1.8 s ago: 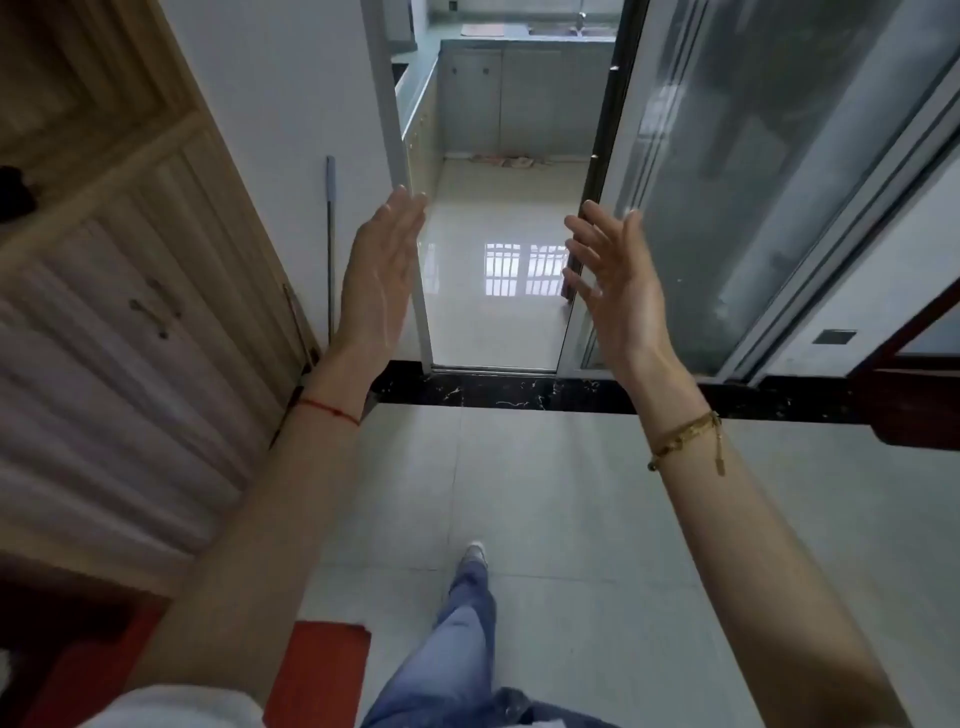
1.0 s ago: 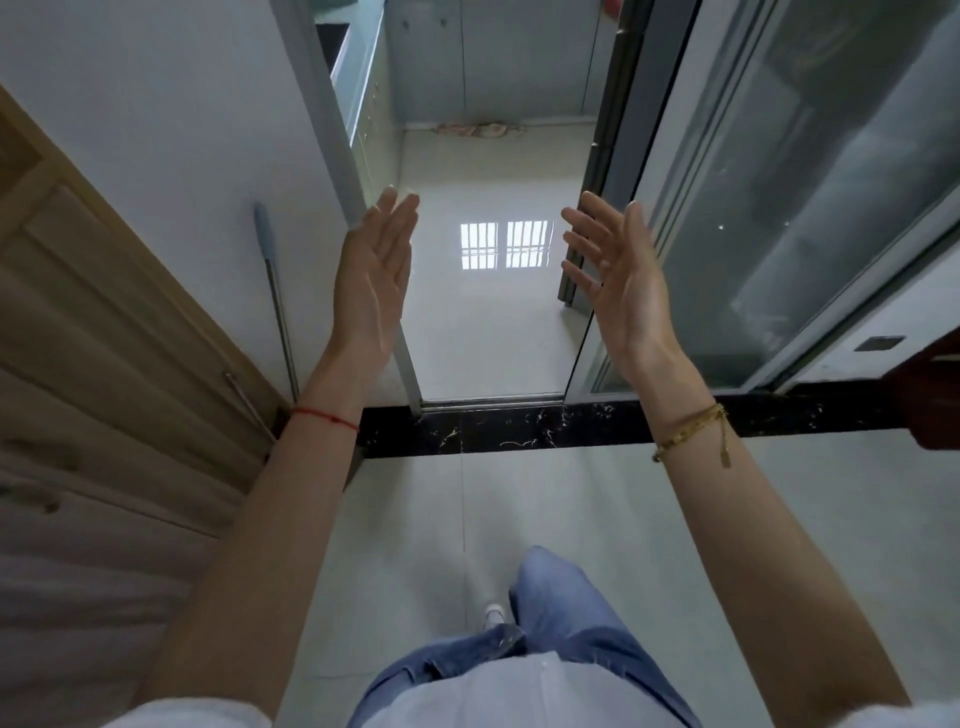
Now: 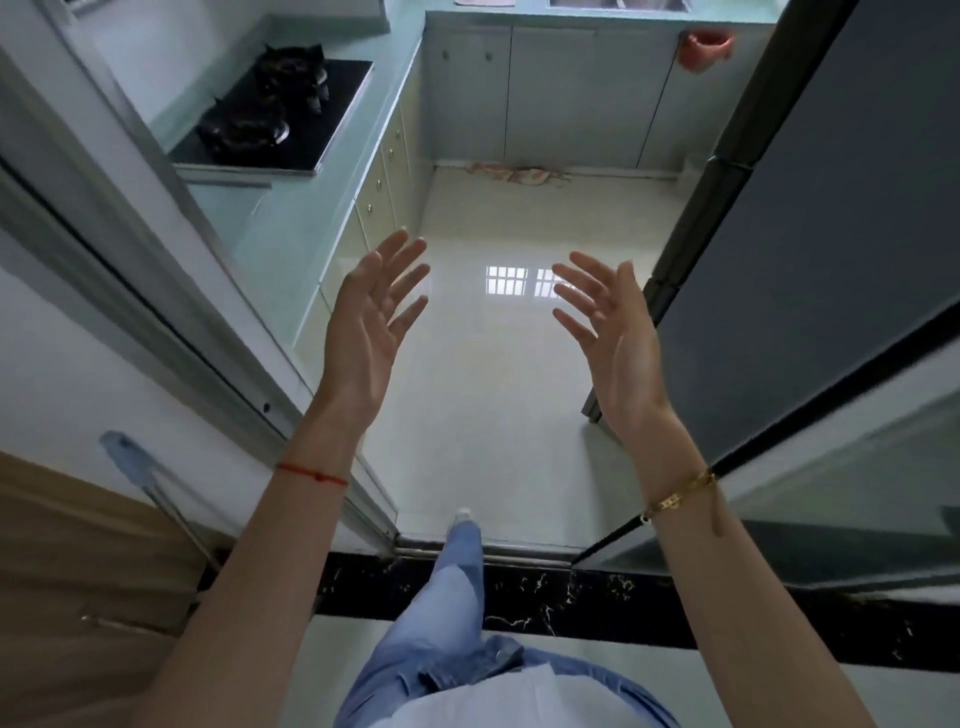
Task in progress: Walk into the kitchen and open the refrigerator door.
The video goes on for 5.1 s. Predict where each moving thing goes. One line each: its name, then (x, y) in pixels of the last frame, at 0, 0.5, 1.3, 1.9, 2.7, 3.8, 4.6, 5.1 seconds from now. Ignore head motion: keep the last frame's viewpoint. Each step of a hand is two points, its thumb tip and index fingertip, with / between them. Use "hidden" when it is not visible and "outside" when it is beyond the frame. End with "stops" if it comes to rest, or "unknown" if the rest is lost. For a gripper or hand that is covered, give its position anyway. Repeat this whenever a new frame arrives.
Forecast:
left hand: (374, 258)/(410, 231) (384, 102)/(411, 93) (421, 13)/(435, 13) outside outside outside outside outside
right hand: (623, 267)/(571, 257) (553, 119)/(520, 117) (528, 23)/(511, 28) outside outside outside outside outside

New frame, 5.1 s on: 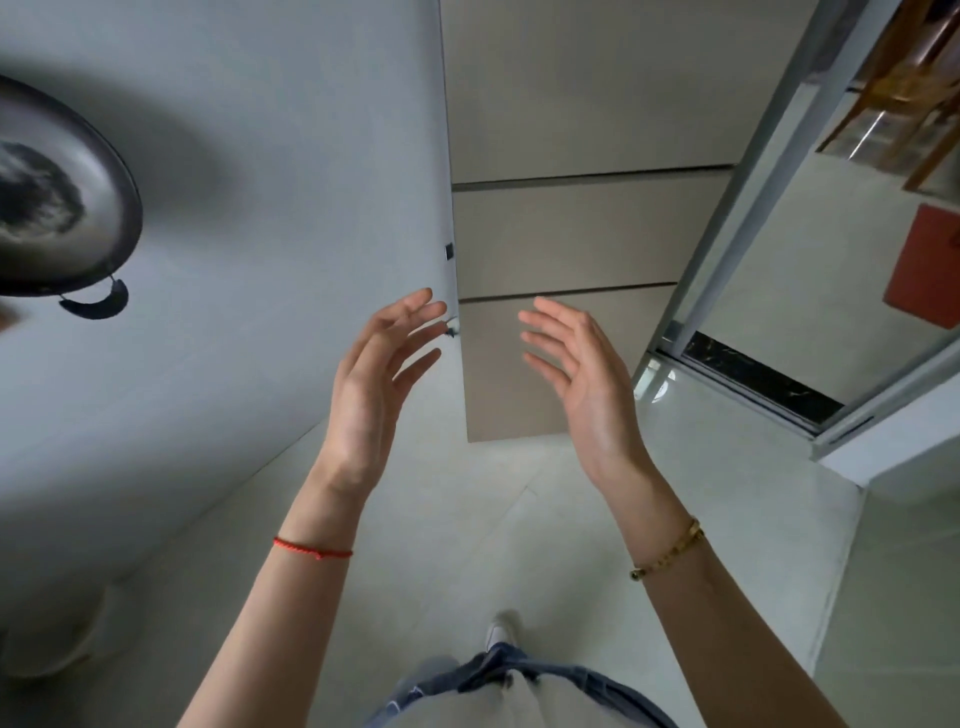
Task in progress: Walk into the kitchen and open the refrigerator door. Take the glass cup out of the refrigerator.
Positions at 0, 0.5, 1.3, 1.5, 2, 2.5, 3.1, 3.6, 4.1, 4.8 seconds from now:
beige upper refrigerator door: (615, 83) (615, 83) outside outside outside (653, 35) (837, 77) outside outside outside
left hand: (402, 322)/(430, 296) (413, 174)/(433, 160) (454, 90)/(439, 72) (452, 92)/(444, 77) (456, 98)/(454, 95) (487, 147)/(534, 168) (588, 178)/(623, 184) (683, 134)/(707, 139) (741, 140)/(765, 138) (705, 141)/(724, 134)
right hand: (577, 313)/(536, 302) (529, 196)/(499, 195) (504, 133)/(485, 128) (502, 135)/(483, 130) (523, 164)/(501, 154) (568, 224)/(537, 224) (634, 235)/(635, 205) (716, 183)/(718, 162) (822, 196)/(834, 167) (814, 142)/(815, 134)

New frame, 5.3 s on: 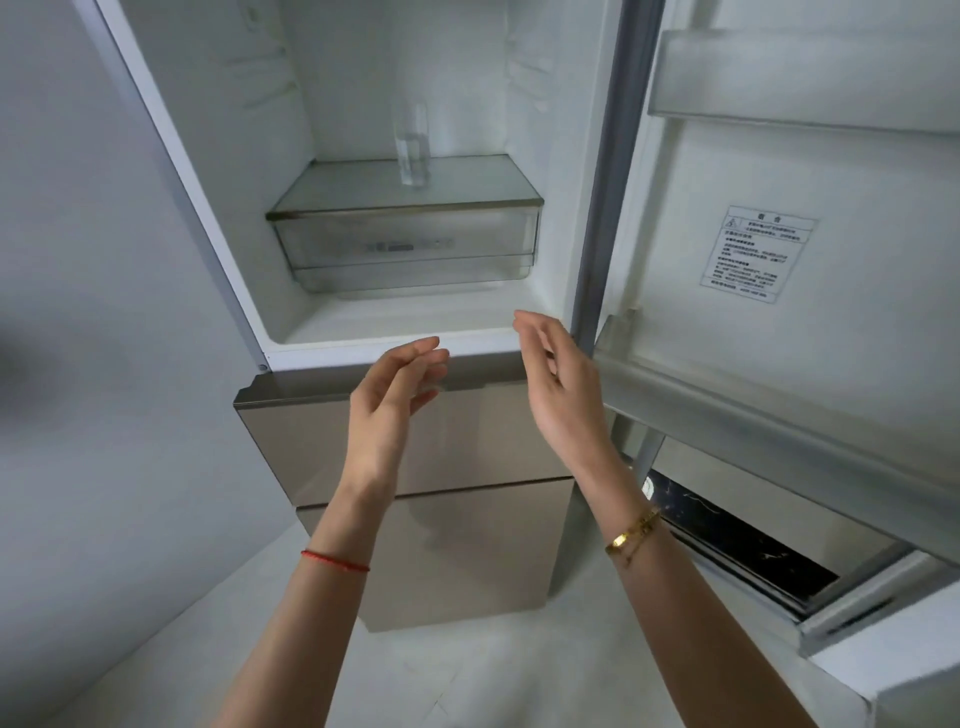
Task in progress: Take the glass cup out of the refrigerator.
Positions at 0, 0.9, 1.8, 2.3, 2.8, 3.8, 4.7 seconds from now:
clear faceted glass cup: (413, 149) (413, 149) (413, 149) (413, 149) (416, 144) (397, 133) (383, 182)
left hand: (429, 361)/(444, 347) (359, 201)/(369, 190) (375, 135)/(376, 130) (394, 134)/(382, 123) (403, 138)/(398, 128) (380, 126)/(375, 111) (365, 178)/(359, 157)
right hand: (524, 334)/(511, 324) (442, 198)/(425, 195) (451, 123)/(439, 129) (415, 123)/(427, 126) (420, 141)/(423, 137) (401, 133)/(405, 120) (389, 186)/(390, 166)

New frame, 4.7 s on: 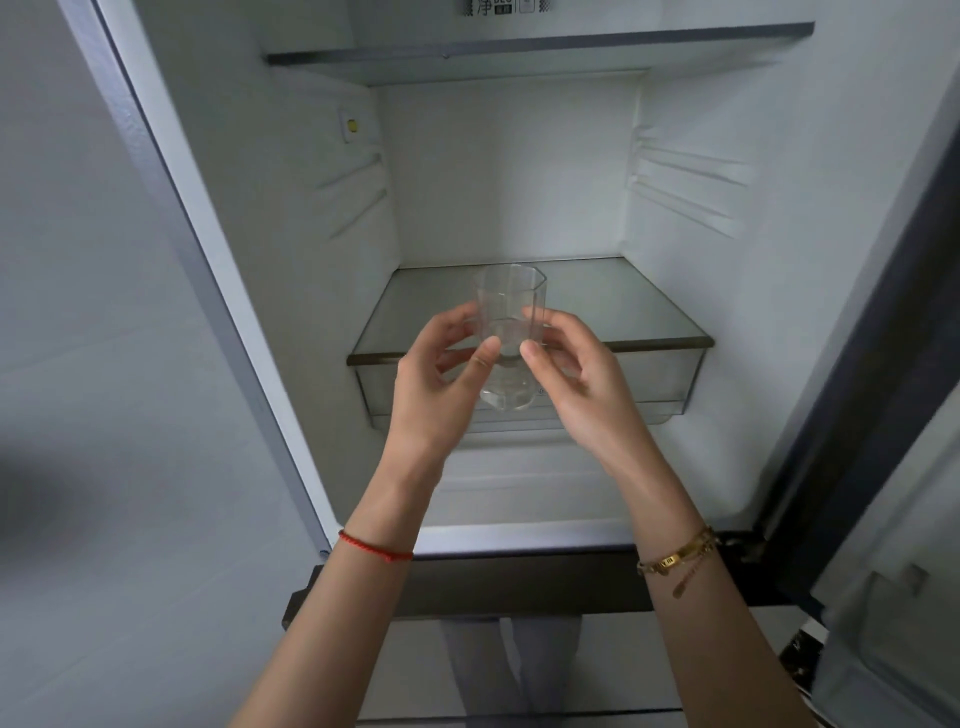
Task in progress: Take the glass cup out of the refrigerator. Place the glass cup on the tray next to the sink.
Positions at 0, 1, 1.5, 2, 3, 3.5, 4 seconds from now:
clear faceted glass cup: (510, 336) outside hidden hidden hidden hidden hidden
left hand: (492, 341)/(484, 309) outside unknown
right hand: (522, 346)/(522, 316) outside/(385, 696) unknown

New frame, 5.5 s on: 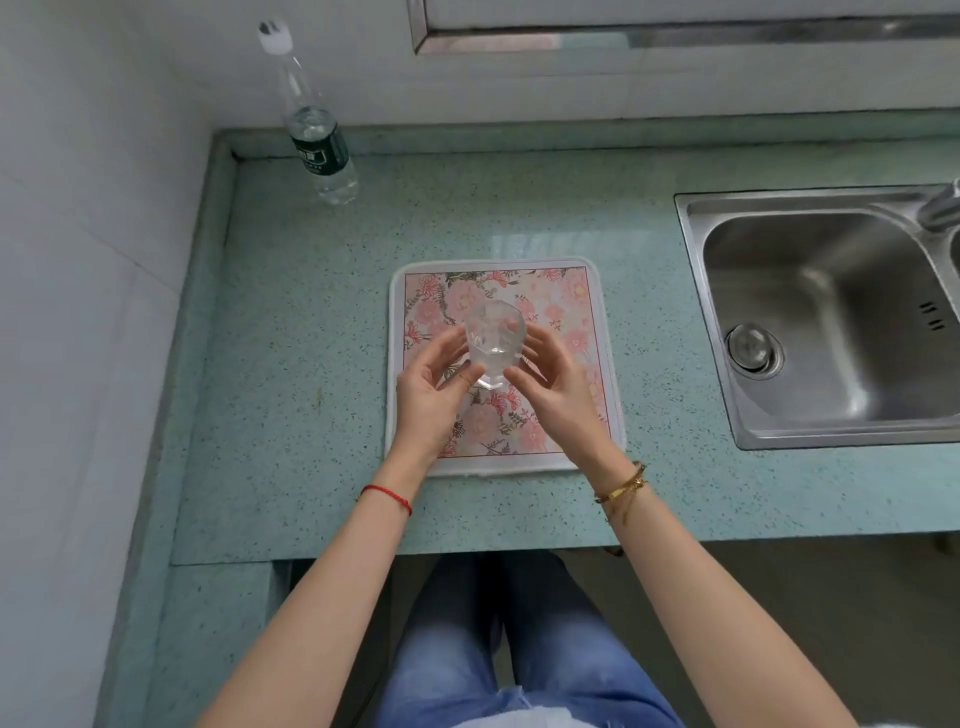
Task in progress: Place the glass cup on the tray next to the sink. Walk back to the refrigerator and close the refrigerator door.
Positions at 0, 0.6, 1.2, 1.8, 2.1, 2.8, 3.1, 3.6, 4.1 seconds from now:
left hand: (483, 368)/(468, 325) (481, 381)/(467, 340) (464, 367)/(455, 321) (743, 548)/(740, 427) outside unknown
right hand: (503, 373)/(512, 329) (502, 383)/(511, 343) (581, 352)/(569, 324) (905, 588)/(863, 499) outside unknown

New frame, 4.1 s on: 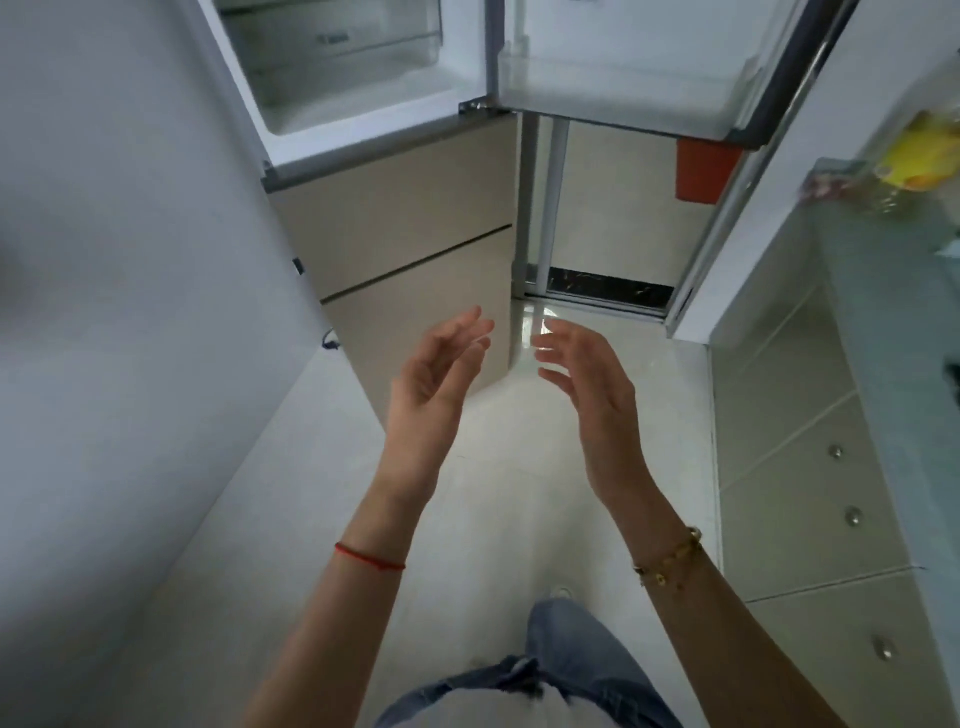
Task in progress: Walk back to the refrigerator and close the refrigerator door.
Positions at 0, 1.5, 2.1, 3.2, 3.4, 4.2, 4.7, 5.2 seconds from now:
beige upper refrigerator door: (660, 60) outside outside outside outside outside outside outside
left hand: (475, 351)/(476, 325) (614, 122)/(617, 102) (625, 163)/(622, 144) (510, 192)/(496, 157) (453, 189)/(431, 146) (308, 174)/(268, 130) (257, 149)/(218, 106) (252, 152)/(214, 104)
right hand: (573, 343)/(549, 323) (684, 74)/(679, 80) (744, 90)/(741, 74) (532, 163)/(534, 113) (473, 170)/(475, 122) (340, 115)/(328, 77) (250, 76)/(230, 18) (227, 72)/(217, 16)

